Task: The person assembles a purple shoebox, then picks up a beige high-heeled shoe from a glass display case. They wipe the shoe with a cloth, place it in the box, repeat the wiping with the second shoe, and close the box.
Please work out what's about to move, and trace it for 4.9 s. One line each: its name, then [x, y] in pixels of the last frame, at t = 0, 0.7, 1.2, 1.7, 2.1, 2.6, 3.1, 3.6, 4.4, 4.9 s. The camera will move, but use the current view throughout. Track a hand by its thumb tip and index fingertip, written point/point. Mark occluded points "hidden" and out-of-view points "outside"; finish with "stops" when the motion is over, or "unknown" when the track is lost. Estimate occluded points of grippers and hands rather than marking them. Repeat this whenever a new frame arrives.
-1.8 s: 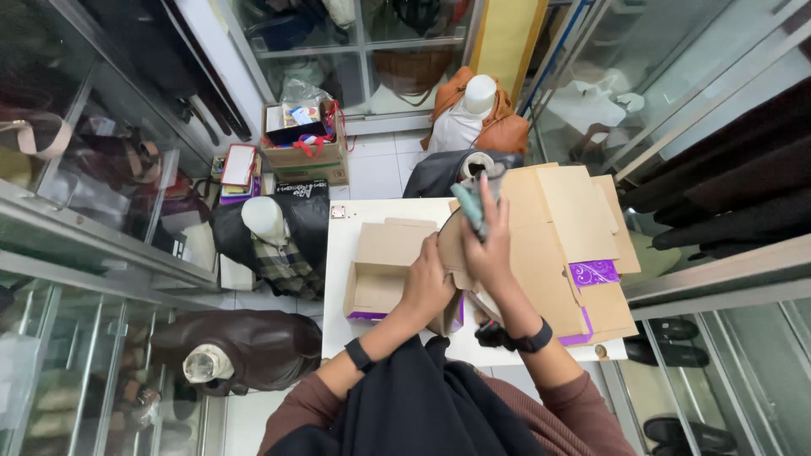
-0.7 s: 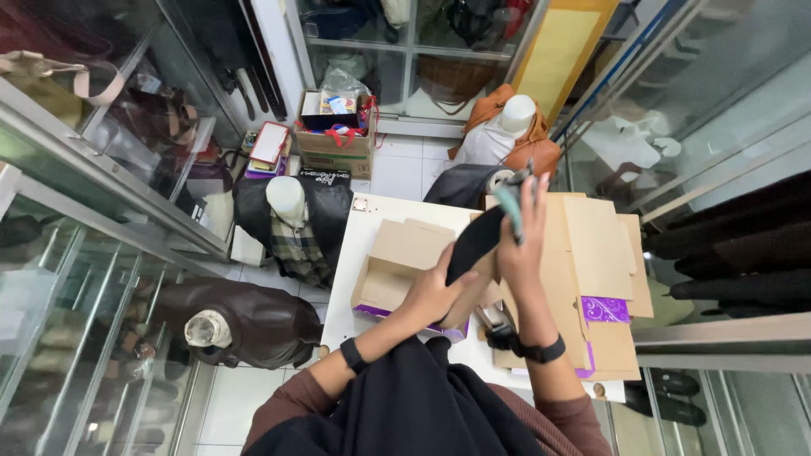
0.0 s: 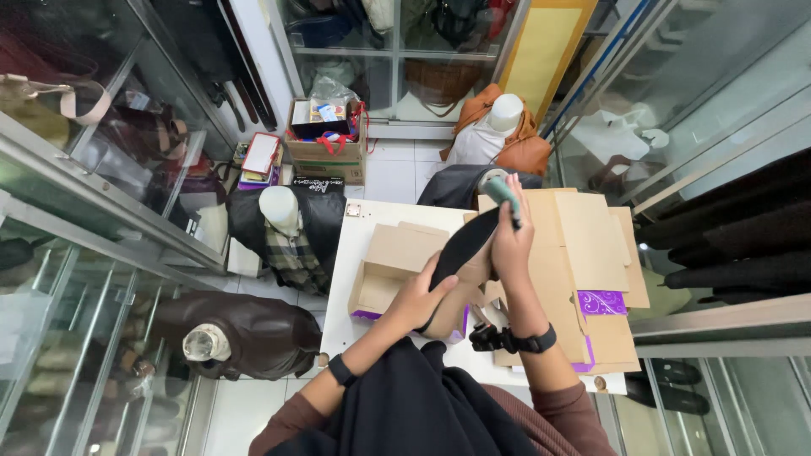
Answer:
beige high-heeled shoe: [463, 269] [452, 271] [424, 234] [410, 224] [428, 239] [386, 217] [440, 235] [450, 258] [456, 233] [455, 255]
green-grey cloth: [503, 196] [487, 199] [416, 303] [495, 274] [459, 240] [471, 280] [442, 262] [468, 247] [455, 262] [501, 238]
left hand: [454, 278]/[440, 247] [444, 274]/[435, 248] [405, 239]/[416, 231] [381, 225]/[424, 233] [422, 254]/[436, 249] [390, 231]/[388, 222] [450, 268]/[453, 242] [436, 255]/[447, 235] [450, 272]/[453, 247] [431, 249]/[458, 248]
right hand: [499, 207]/[506, 181] [486, 211]/[492, 182] [418, 331]/[404, 289] [517, 252]/[506, 256] [459, 255]/[461, 238] [501, 256]/[487, 260] [439, 289]/[435, 246] [463, 272]/[484, 227] [449, 299]/[431, 262] [497, 256]/[495, 225]

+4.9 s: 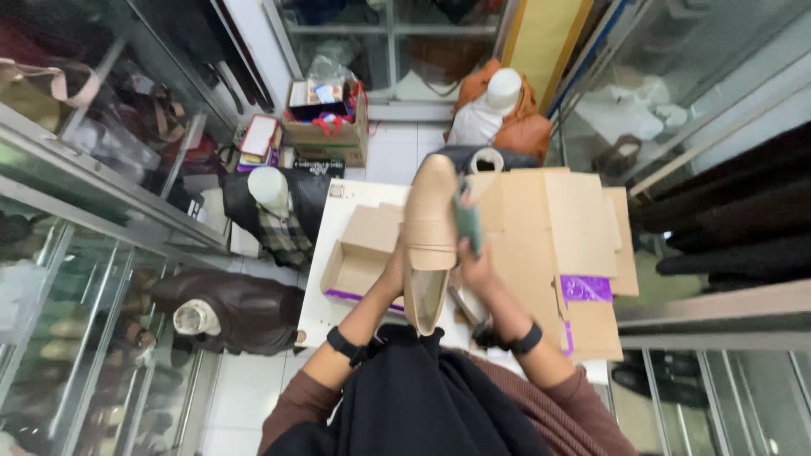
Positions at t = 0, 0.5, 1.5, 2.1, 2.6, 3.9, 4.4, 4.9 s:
beige high-heeled shoe: [430, 241] [407, 226] [386, 215] [380, 323] [419, 280] [395, 263] [365, 230] [328, 240]
green-grey cloth: [466, 222] [445, 248] [406, 254] [450, 281] [435, 248] [407, 270] [399, 282] [461, 323]
left hand: [404, 233]/[433, 234] [377, 231]/[407, 219] [363, 228]/[383, 215] [388, 281]/[424, 302] [419, 265]/[422, 237] [373, 236]/[386, 227] [328, 208]/[346, 197] [297, 233]/[315, 224]
right hand: [461, 239]/[463, 210] [449, 257]/[439, 223] [392, 285]/[419, 231] [462, 301]/[435, 277] [433, 275]/[450, 227] [409, 281]/[413, 239] [408, 304]/[401, 267] [467, 315]/[477, 294]

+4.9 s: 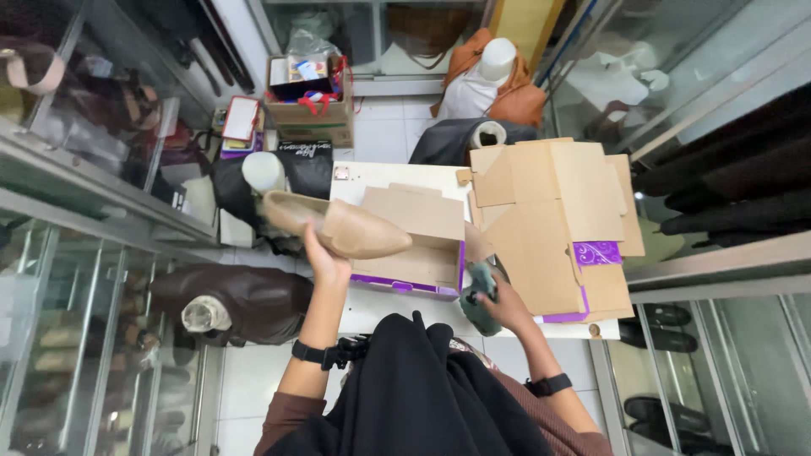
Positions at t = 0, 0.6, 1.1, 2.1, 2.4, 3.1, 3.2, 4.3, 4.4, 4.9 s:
beige high-heeled shoe: [337, 227] [399, 241] [390, 250] [393, 243] [387, 259] stops
beige high-heeled shoe: [483, 256] [483, 256] [483, 256] [483, 256] [476, 245] [500, 239] [499, 230] [391, 244] [393, 244] [398, 242]
green-grey cloth: [480, 299] [472, 305] [472, 305] [472, 305] [472, 305] [472, 305] [472, 305] [480, 311] [480, 304] [504, 270]
left hand: [305, 222]/[320, 211] [391, 249]/[387, 240] [352, 268]/[345, 249] [352, 281]/[342, 259] [349, 276]/[332, 251] [364, 276]/[369, 266] [368, 274]/[372, 268] [397, 260]/[393, 246] [397, 258]/[396, 248] [398, 255]/[403, 245]
right hand: [483, 290]/[491, 268] [418, 275]/[424, 230] [418, 279]/[405, 249] [415, 259]/[395, 240] [484, 246]/[495, 232] [518, 266]/[516, 259] [518, 257]/[517, 250] [472, 296]/[480, 280] [476, 287]/[483, 275] [503, 258]/[503, 244]

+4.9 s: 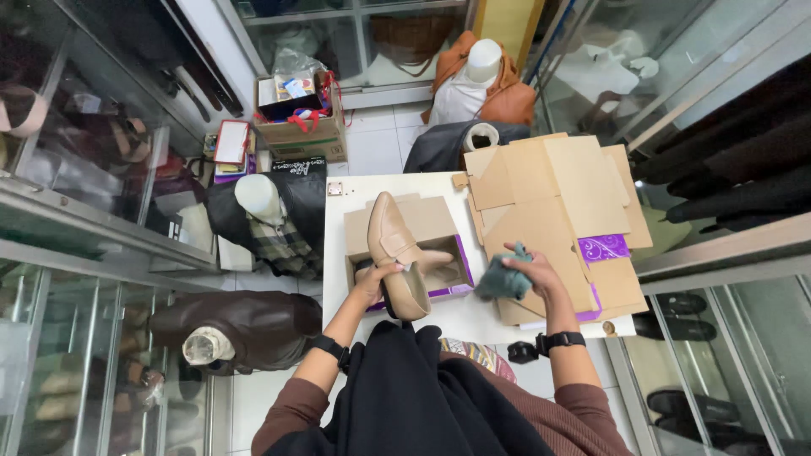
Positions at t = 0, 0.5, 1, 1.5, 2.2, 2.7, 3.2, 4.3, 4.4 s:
beige high-heeled shoe: [397, 255] [431, 257] [437, 274] [442, 275] [463, 262] [441, 251] [441, 270] [429, 258] [434, 260]
green-grey cloth: [504, 275] [504, 206] [433, 243] [459, 226] [476, 203] [438, 228] [445, 222] [486, 188] [492, 193]
left hand: [399, 267]/[403, 256] [417, 254]/[436, 255] [444, 275]/[446, 254] [441, 255]/[444, 254] [450, 259]/[447, 241] [436, 248]/[430, 225] [432, 249]/[440, 237] [397, 241]/[424, 236] [403, 242]/[426, 238]
right hand: [504, 261]/[503, 246] [521, 201]/[518, 198] [422, 265]/[462, 203] [459, 235]/[484, 204] [516, 178]/[500, 178] [438, 256]/[443, 214] [432, 253]/[452, 210] [542, 179]/[505, 169] [541, 182]/[505, 168]

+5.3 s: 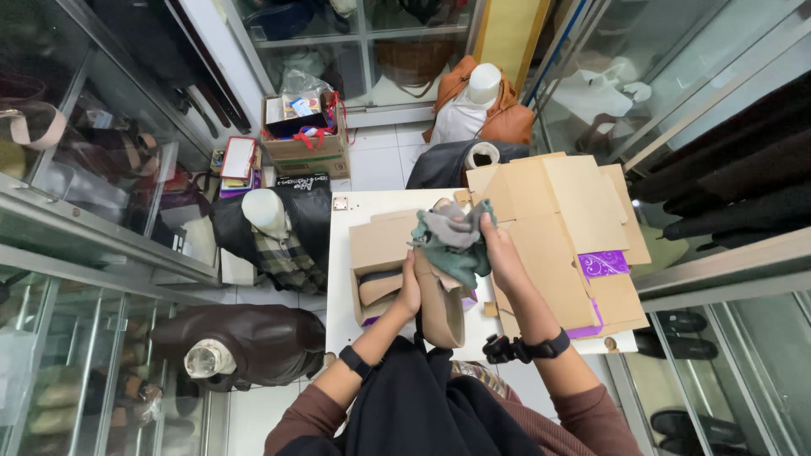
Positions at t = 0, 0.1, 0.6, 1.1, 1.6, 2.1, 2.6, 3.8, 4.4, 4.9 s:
beige high-heeled shoe: [440, 281] [439, 285] [446, 274] [439, 272] [453, 282] [435, 254] [443, 248] [432, 231] [429, 228] [413, 214]
green-grey cloth: [452, 239] [454, 246] [463, 227] [485, 248] [466, 214] [442, 224] [447, 236] [442, 234] [435, 220] [462, 237]
left hand: [409, 252]/[437, 261] [409, 252]/[442, 252] [420, 249]/[447, 248] [413, 247]/[443, 254] [444, 266]/[445, 244] [426, 241]/[426, 225] [432, 242]/[428, 216] [440, 244]/[424, 215] [423, 244]/[415, 209] [394, 222]/[422, 211]
right hand: [484, 215]/[458, 220] [483, 217]/[470, 216] [440, 268]/[469, 223] [494, 232]/[483, 235] [455, 243]/[455, 217] [441, 266]/[434, 256] [456, 250]/[469, 212] [443, 276]/[430, 236] [450, 246]/[441, 207] [471, 260]/[475, 227]

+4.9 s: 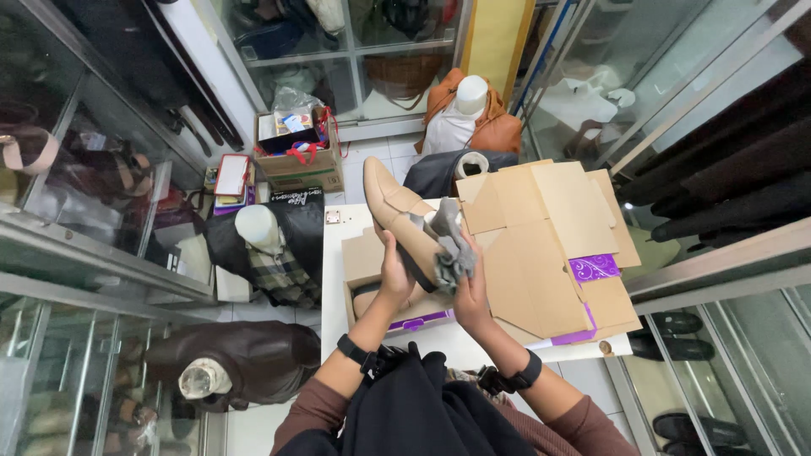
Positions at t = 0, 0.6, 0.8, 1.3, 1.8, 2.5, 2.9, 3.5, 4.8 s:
beige high-heeled shoe: [404, 224] [431, 226] [423, 230] [426, 239] [433, 255] [448, 268] [458, 280] [445, 285] [400, 226]
green-grey cloth: [451, 244] [437, 276] [440, 266] [440, 270] [468, 230] [480, 203] [475, 214] [451, 216] [416, 263]
left hand: [385, 233]/[413, 221] [405, 237]/[433, 240] [398, 233]/[435, 234] [396, 240]/[438, 242] [420, 247]/[438, 241] [451, 277]/[434, 233] [470, 299]/[445, 245] [422, 257]/[450, 276] [384, 230]/[391, 218]
right hand: [461, 266]/[464, 234] [429, 299]/[430, 277] [434, 285]/[447, 263] [459, 283]/[459, 250] [468, 255]/[479, 224] [482, 231]/[476, 223] [481, 231]/[484, 202] [451, 237]/[454, 201] [443, 314]/[416, 276]

